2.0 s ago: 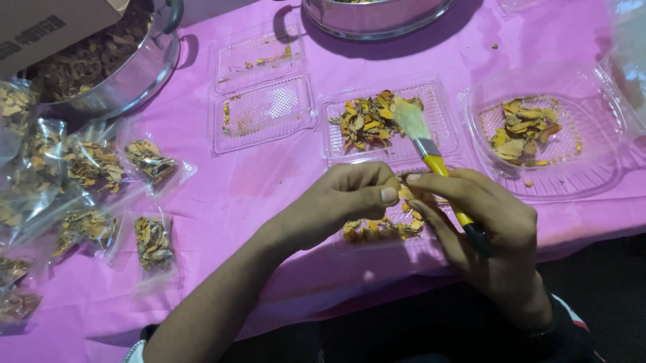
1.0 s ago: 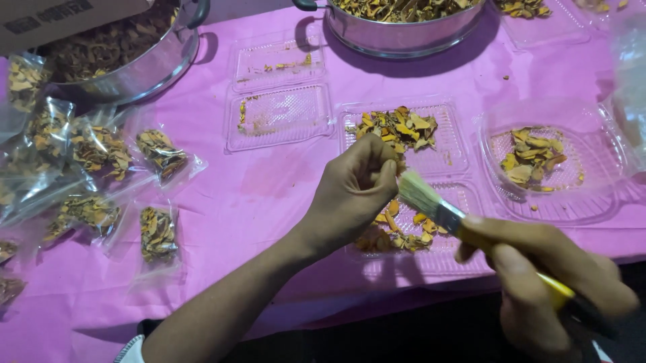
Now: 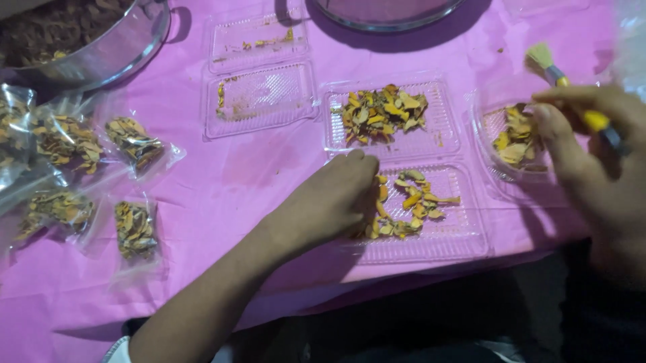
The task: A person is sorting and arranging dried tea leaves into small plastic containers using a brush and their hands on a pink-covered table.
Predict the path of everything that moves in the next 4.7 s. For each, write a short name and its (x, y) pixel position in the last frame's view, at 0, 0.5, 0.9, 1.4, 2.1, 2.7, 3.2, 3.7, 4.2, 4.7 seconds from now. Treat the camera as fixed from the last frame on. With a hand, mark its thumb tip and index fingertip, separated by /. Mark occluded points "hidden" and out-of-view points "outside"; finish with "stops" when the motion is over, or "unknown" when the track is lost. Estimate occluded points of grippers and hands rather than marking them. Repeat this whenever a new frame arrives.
yellow-handled paintbrush: (575, 98) (465, 181) (479, 184) (449, 217) (486, 221) (522, 135) (469, 170) (449, 160) (463, 156) (517, 212)
narrow orange dried leaf piece: hidden hidden hidden hidden hidden hidden hidden hidden (414, 171) (394, 162)
left hand: (352, 203)/(356, 195) (364, 198)/(365, 195) (359, 203)/(364, 199) (391, 157)/(372, 174) (387, 151)/(368, 170) (402, 174)/(386, 178) (363, 224)/(375, 201) (394, 209)/(389, 203) (405, 171)/(394, 187) (391, 161)/(371, 171)
right hand: (536, 112)/(540, 100) (451, 202)/(442, 184) (464, 206)/(454, 191) (465, 223)/(448, 209) (483, 234)/(466, 212) (480, 159)/(488, 154) (489, 218)/(443, 190) (435, 202)/(421, 188) (430, 193)/(430, 175) (518, 214)/(498, 178)

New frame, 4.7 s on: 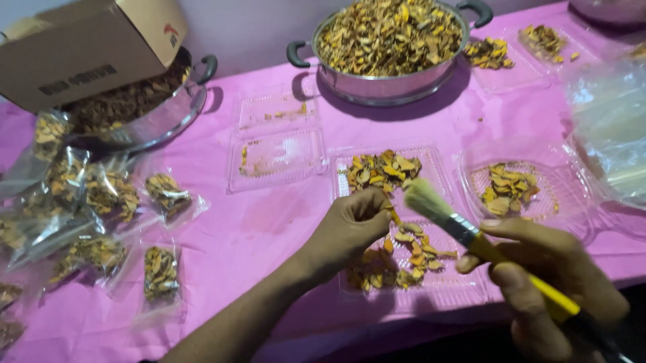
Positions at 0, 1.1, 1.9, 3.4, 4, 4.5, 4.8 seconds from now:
yellow-handled paintbrush: (495, 258) (443, 220) (495, 265) (472, 228) (454, 220) (469, 212) (460, 267)
narrow orange dried leaf piece: (394, 216) (410, 223) (400, 211) hidden hidden hidden hidden
orange dried leaf piece: hidden hidden hidden hidden (411, 234) (398, 211) (395, 206)
left hand: (391, 214)/(374, 223) (404, 220)/(410, 225) (394, 213)/(387, 223) (400, 261)/(398, 246) (412, 239)/(413, 237) (395, 216)/(378, 231) (393, 210)/(375, 227)
right hand: (495, 260)/(476, 230) (422, 230)/(413, 219) (504, 279)/(470, 254) (455, 257)/(432, 239) (416, 235)/(420, 234) (461, 229)/(438, 202) (478, 273)/(450, 256)

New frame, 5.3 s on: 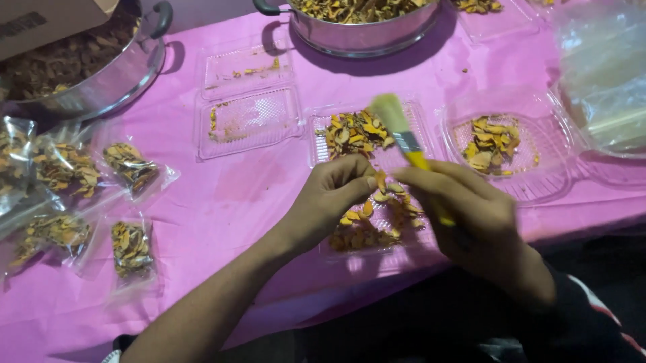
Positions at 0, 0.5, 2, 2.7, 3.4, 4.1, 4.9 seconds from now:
yellow-handled paintbrush: (420, 165) (418, 178) (583, 275) (441, 212) (472, 173) (474, 224) (469, 226)
orange dried leaf piece: (381, 180) (385, 183) (513, 171) stops
left hand: (377, 180)/(355, 194) (381, 191)/(388, 199) (355, 212)/(373, 195) (339, 237)/(354, 227) (347, 238)/(345, 223) (355, 221)/(352, 214) (361, 207)/(362, 208)
right hand: (418, 198)/(405, 178) (400, 179)/(398, 177) (499, 268)/(492, 280) (440, 227)/(414, 212) (438, 161)/(441, 185) (477, 220)/(465, 205) (480, 249)/(454, 218)

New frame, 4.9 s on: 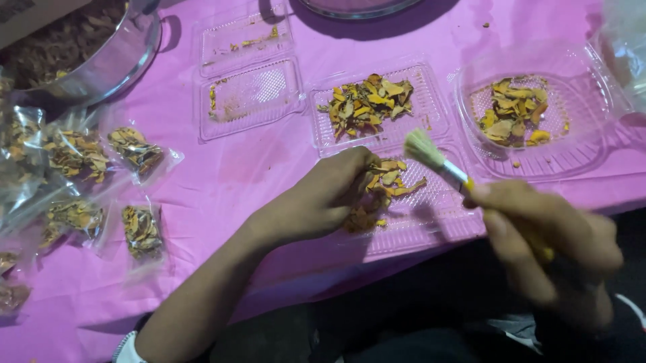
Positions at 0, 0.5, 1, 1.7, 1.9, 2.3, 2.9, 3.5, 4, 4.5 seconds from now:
yellow-handled paintbrush: (485, 202) (461, 207) (512, 223) (534, 223) (508, 216) (481, 194) (458, 195) (468, 221) (477, 206) (473, 193)
small brown dried leaf piece: hidden (369, 163) (374, 147) hidden hidden hidden hidden hidden hidden hidden
left hand: (367, 184)/(367, 185) (344, 189)/(375, 166) (360, 171)/(378, 160) (395, 190)/(386, 179) (374, 217)/(367, 193) (373, 198)/(357, 191) (355, 198)/(357, 200) (372, 173)/(375, 180) (377, 188)/(385, 182) (375, 187)/(387, 178)
right hand: (496, 227)/(467, 193) (476, 221)/(458, 198) (516, 233)/(497, 213) (537, 228)/(524, 212) (510, 219)/(497, 205) (481, 197)/(471, 185) (458, 203)/(445, 189) (473, 246)/(460, 216) (493, 225)/(463, 199) (499, 197)/(474, 182)

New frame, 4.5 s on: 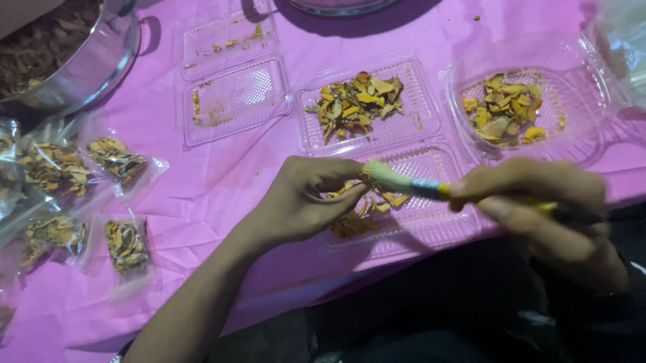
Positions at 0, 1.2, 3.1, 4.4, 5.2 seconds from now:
yellow-handled paintbrush: (469, 196) hidden (545, 262) (457, 194) (460, 201)
long-stemmed dried leaf piece: (403, 189) (403, 189) (403, 189) hidden (381, 152)
left hand: (367, 190)/(379, 180) (448, 115)/(470, 103) (404, 203)/(370, 184) (342, 190)/(351, 187) (373, 160)/(348, 175)

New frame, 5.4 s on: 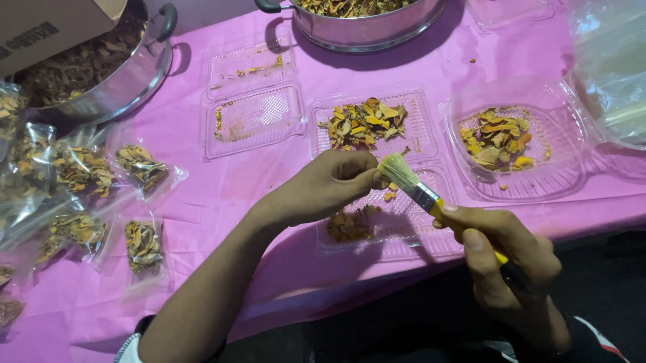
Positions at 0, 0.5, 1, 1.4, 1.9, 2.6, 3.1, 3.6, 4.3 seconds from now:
yellow-handled paintbrush: (452, 220) (450, 216) (467, 221) (435, 235) (456, 231) (458, 210) (472, 222) (466, 219) (531, 234)
long-stemmed dried leaf piece: (390, 165) (388, 170) (383, 179) (390, 159) (390, 162) (378, 179) (378, 180) (379, 178) (400, 144)
left hand: (384, 173)/(369, 194) (384, 181)/(369, 193) (380, 186)/(358, 193) (376, 173)/(354, 183) (377, 173)/(362, 185) (360, 191)/(346, 197) (356, 192)/(339, 192) (364, 189)/(349, 195) (401, 153)/(388, 168)
right hand: (472, 230)/(451, 207) (476, 220)/(451, 207) (488, 234)/(460, 215) (469, 246)/(448, 226) (478, 245)/(459, 226) (485, 213)/(464, 208) (496, 236)/(468, 212) (493, 233)/(470, 212) (565, 247)/(536, 229)

